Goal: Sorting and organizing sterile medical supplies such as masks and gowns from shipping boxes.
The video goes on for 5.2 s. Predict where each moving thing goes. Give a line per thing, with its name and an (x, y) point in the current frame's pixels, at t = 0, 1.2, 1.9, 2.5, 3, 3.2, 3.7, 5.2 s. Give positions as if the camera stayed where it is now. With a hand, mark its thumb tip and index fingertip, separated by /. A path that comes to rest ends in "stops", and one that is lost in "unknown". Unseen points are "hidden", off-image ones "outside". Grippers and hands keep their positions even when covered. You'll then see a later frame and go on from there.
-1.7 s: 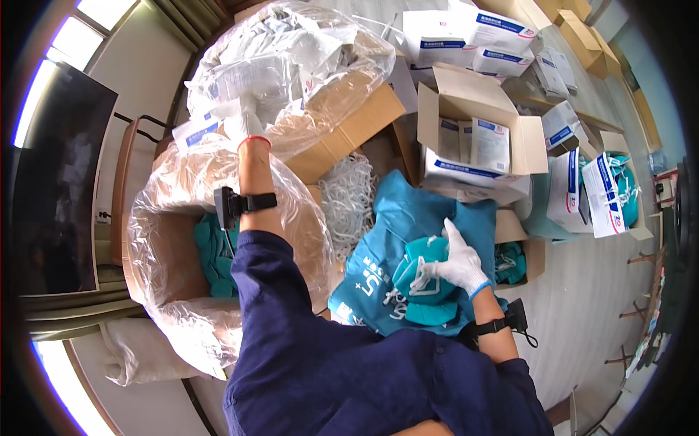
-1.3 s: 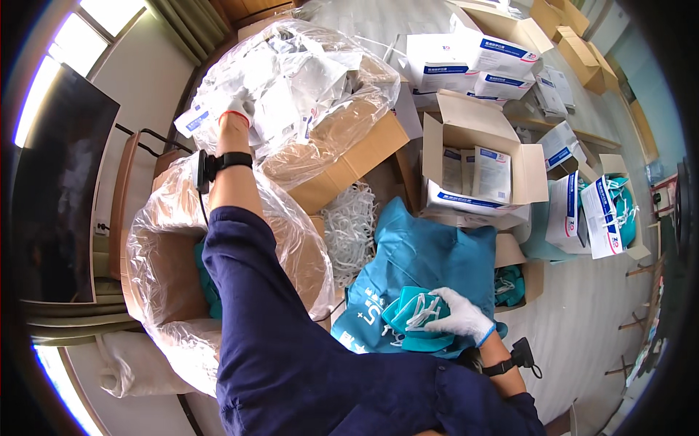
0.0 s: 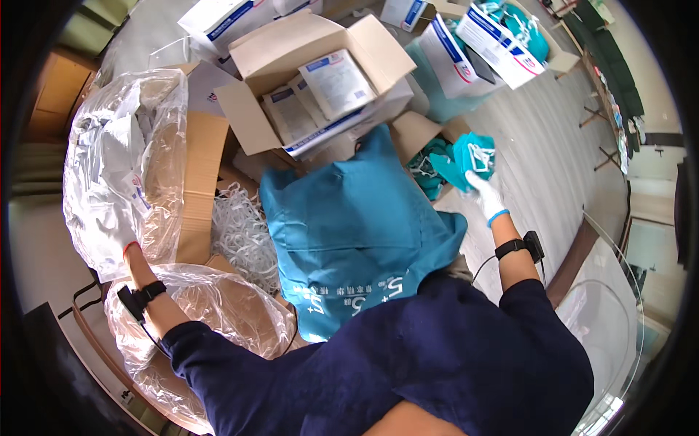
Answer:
bunch of empty white mask wrappers: (122, 213) (144, 189) (138, 193) (138, 193) hidden hidden hidden hidden
stack of teal masks: (465, 161) hidden (445, 169) stops
stack of white and blue mask packets: (336, 84) (345, 77) (349, 68) (323, 194) (356, 259) (363, 263) (368, 277) (375, 283)
left hand: (121, 197)/(108, 204) (143, 200)/(147, 203) (321, 163)/(289, 140) (308, 188)/(316, 172) (360, 244)/(371, 204) (364, 247)/(372, 211) (366, 253)/(362, 244) (363, 253)/(355, 259)
right hand: (474, 173)/(475, 163) (345, 93)/(360, 57) (345, 78)/(363, 70) (507, 172)/(505, 149) (669, 151)/(660, 119) (496, 113)/(476, 89) (395, 229)/(394, 224) (382, 246)/(387, 235)

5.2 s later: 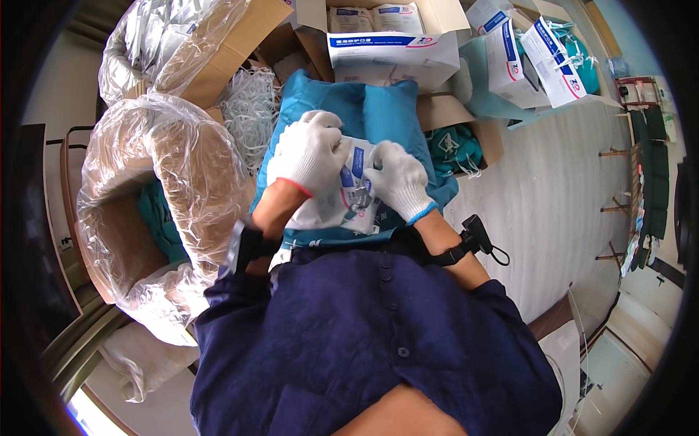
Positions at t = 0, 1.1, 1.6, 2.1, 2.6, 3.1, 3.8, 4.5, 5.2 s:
left hand: (346, 145)/(335, 150) (356, 143)/(348, 147) (353, 159)/(358, 157) (356, 148)/(353, 146) (371, 156)/(365, 158) (360, 160)/(359, 161) (346, 162)/(359, 155) (354, 161)/(361, 152) (355, 173)/(357, 169)
right hand: (367, 168)/(377, 159) (367, 134)/(374, 133) (357, 132)/(368, 138) (372, 134)/(370, 135) (378, 139)/(378, 140) (362, 140)/(365, 148) (379, 152)/(381, 150) (366, 167)/(363, 171) (375, 161)/(377, 160)

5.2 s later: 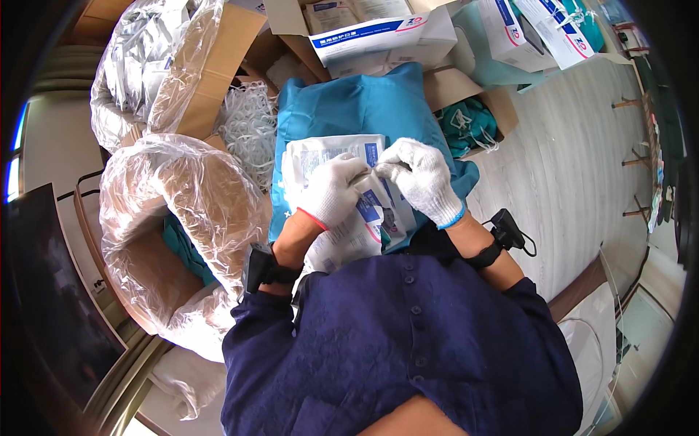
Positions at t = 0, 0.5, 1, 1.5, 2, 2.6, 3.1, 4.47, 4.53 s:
stack of white and blue mask packets: (347, 203) (345, 189) (353, 197) (348, 196) (346, 201) (343, 194) (354, 203) (369, 186) (368, 185)
left hand: (365, 180)/(367, 175) (392, 186)/(404, 183) (387, 220)/(380, 233) (359, 141)/(356, 132) (368, 152)/(363, 150) (382, 205)/(386, 207) (362, 165)/(355, 172) (382, 126)/(378, 126) (379, 127)/(377, 126)
right hand: (383, 165)/(385, 163) (379, 132)/(388, 138) (390, 139)/(399, 140) (398, 164)/(398, 144) (374, 146)/(382, 143) (373, 140)/(383, 139) (384, 170)/(384, 165) (400, 116)/(403, 110) (394, 119)/(398, 117)

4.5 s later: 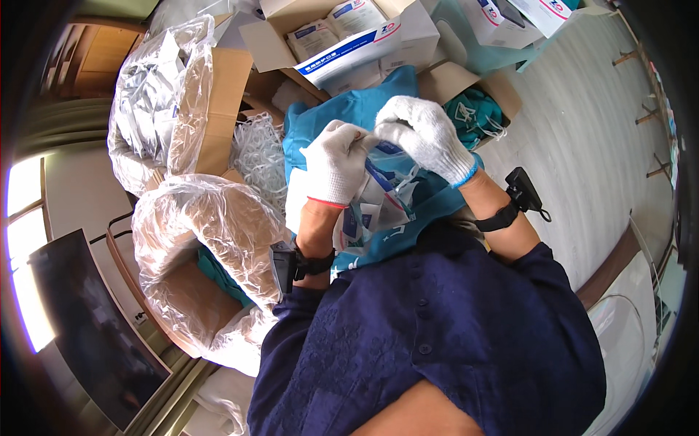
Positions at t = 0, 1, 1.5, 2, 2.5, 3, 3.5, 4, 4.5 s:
stack of white and blue mask packets: (369, 196) (383, 179) (364, 156) (369, 163) (359, 166) (503, 104) (479, 114) (487, 109) (521, 115)
left hand: (370, 140)/(368, 139) (307, 138)/(320, 135) (321, 132)/(351, 117) (312, 161)/(337, 145) (329, 143)/(352, 127) (408, 103)/(423, 107) (427, 122)/(426, 112) (423, 125)/(426, 113) (433, 118)/(435, 108)
right hand: (381, 130)/(385, 127) (404, 144)/(390, 126) (374, 232)/(394, 137) (408, 180)/(421, 137) (392, 199)/(392, 162) (533, 130)/(539, 117) (490, 110)/(499, 110) (502, 110)/(507, 109) (546, 115)/(545, 113)

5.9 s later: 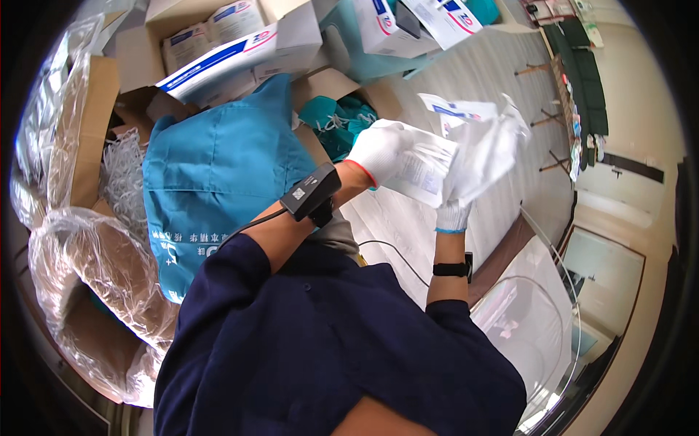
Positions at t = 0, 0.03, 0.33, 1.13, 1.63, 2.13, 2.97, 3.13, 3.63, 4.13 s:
stack of white and blue mask packets: (464, 150) (460, 154) (457, 143) (349, 135) (367, 141) (370, 99) hidden (39, 127) stops
stack of white and blue mask packets: (236, 21) (236, 21) (236, 21) (236, 21) (236, 21) (236, 21) (236, 21) (236, 21) (253, 24) (261, 11)
left hand: (407, 150)/(410, 145) (408, 151)/(412, 146) (411, 165)/(421, 161) (324, 116)/(327, 117) (325, 112)/(328, 112) (379, 138)/(355, 100) unknown
right hand: (472, 167)/(460, 151) (470, 169)/(458, 153) (450, 165)/(444, 154) (372, 147)/(369, 148) (385, 159)/(385, 158) (374, 145)/(366, 134) (305, 110)/(301, 105) (286, 71)/(284, 68) (240, 37)/(270, 4) (258, 20)/(267, 13)

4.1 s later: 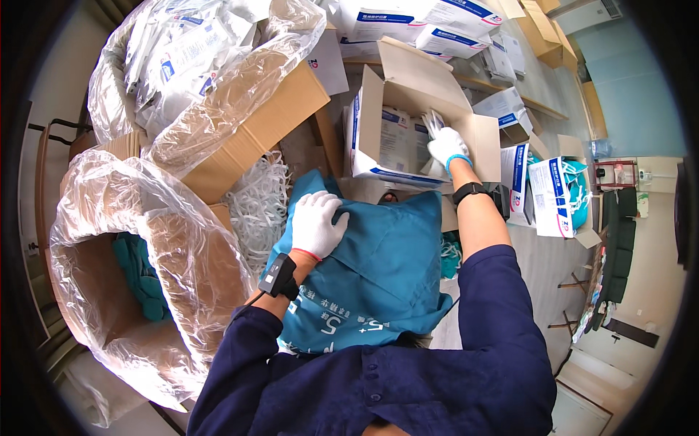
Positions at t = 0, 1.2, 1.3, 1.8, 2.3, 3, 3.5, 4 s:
stack of white and blue mask packets: (437, 136) (380, 281) (378, 285) (373, 304) (382, 280) (374, 317) (363, 316) (369, 312)
left hand: (344, 215)/(338, 204) (384, 278)/(387, 255) (390, 279)/(397, 245) (387, 289)/(387, 281) (398, 297)/(399, 297) (384, 300)/(378, 300) (382, 293)/(380, 290) (377, 337)/(380, 340)
right hand: (430, 142)/(436, 137) (416, 283)/(426, 260) (406, 289)/(417, 267) (397, 288)/(401, 283) (402, 248)/(402, 250) (403, 286)/(412, 285) (391, 293)/(399, 292) (391, 255)/(394, 251)

